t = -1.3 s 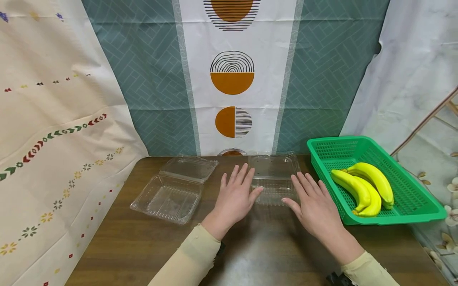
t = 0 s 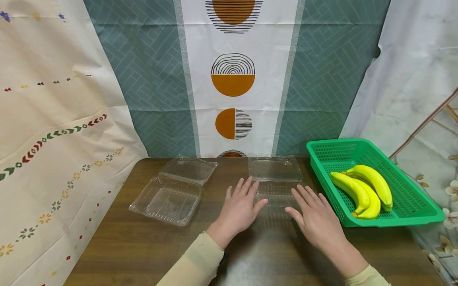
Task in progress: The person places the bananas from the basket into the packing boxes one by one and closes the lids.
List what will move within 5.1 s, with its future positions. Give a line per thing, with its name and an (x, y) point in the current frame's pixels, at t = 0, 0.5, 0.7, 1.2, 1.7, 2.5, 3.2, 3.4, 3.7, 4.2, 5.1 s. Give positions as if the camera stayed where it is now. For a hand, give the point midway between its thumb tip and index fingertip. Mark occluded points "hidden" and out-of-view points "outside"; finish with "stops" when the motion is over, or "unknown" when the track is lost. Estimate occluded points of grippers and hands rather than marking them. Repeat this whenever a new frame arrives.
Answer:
clear plastic clamshell box: (277, 191) (277, 191) (277, 191) (277, 191) (277, 191) (278, 192) (274, 192) (272, 192) (268, 192) (265, 191) (264, 190)
left hand: (260, 191) (261, 197) (261, 200) (261, 204) stops
right hand: (288, 201) (290, 204) (291, 204) (293, 206) (294, 206) (297, 208) (292, 206) unknown

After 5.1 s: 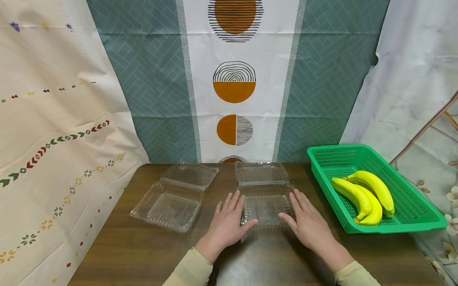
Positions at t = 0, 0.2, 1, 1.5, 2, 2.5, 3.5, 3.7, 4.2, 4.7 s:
right hand: (284, 205) (285, 204) (303, 190) (321, 184) (339, 181) (350, 182) (353, 190) (351, 193) (351, 193) (352, 199)

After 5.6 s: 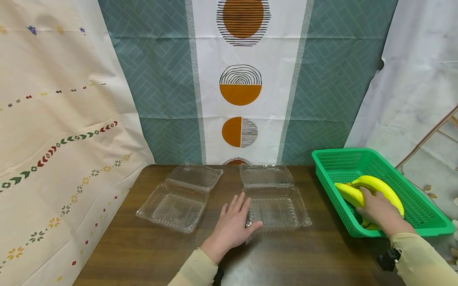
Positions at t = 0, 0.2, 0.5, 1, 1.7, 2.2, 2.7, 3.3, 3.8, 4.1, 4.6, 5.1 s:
pair of yellow bananas: (360, 199) (360, 198) (361, 199) (361, 197) (362, 194) (362, 191) (361, 186) (359, 180) (358, 173) (351, 170) (337, 169) (320, 172)
right hand: (358, 199) (359, 201) (360, 201) (361, 199) (362, 194) (362, 190) (361, 184) (358, 177) (355, 168) (348, 165) (333, 166) (314, 169)

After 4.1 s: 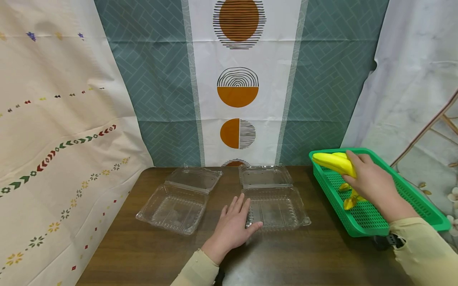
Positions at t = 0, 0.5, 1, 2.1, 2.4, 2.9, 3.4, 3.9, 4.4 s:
pair of yellow bananas: (346, 168) (333, 167) (316, 170) (285, 187) (280, 190) (276, 192) (273, 197) stops
right hand: (345, 164) (330, 165) (312, 168) (280, 184) (275, 188) (270, 190) (266, 196) (268, 197) (280, 199)

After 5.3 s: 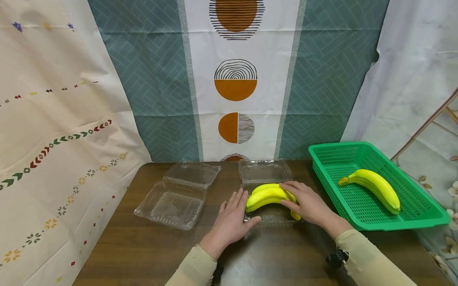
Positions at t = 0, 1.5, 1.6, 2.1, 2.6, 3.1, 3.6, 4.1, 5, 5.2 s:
right hand: (279, 194) (288, 177) (288, 177) (288, 177) (288, 177) (289, 177) (289, 176) (293, 174) (296, 167) (297, 166)

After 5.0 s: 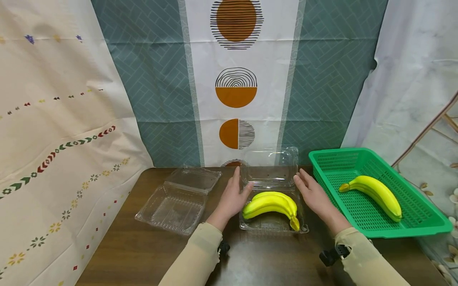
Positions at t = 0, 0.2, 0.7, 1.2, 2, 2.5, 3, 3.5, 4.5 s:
clear plastic clamshell box: (272, 192) (272, 192) (273, 194) (273, 196) (274, 200) (274, 205) (274, 207) (274, 205) (272, 203)
left hand: (243, 175) (242, 173) (242, 172) (241, 174) (239, 179) (240, 184) (241, 189) (243, 193) unknown

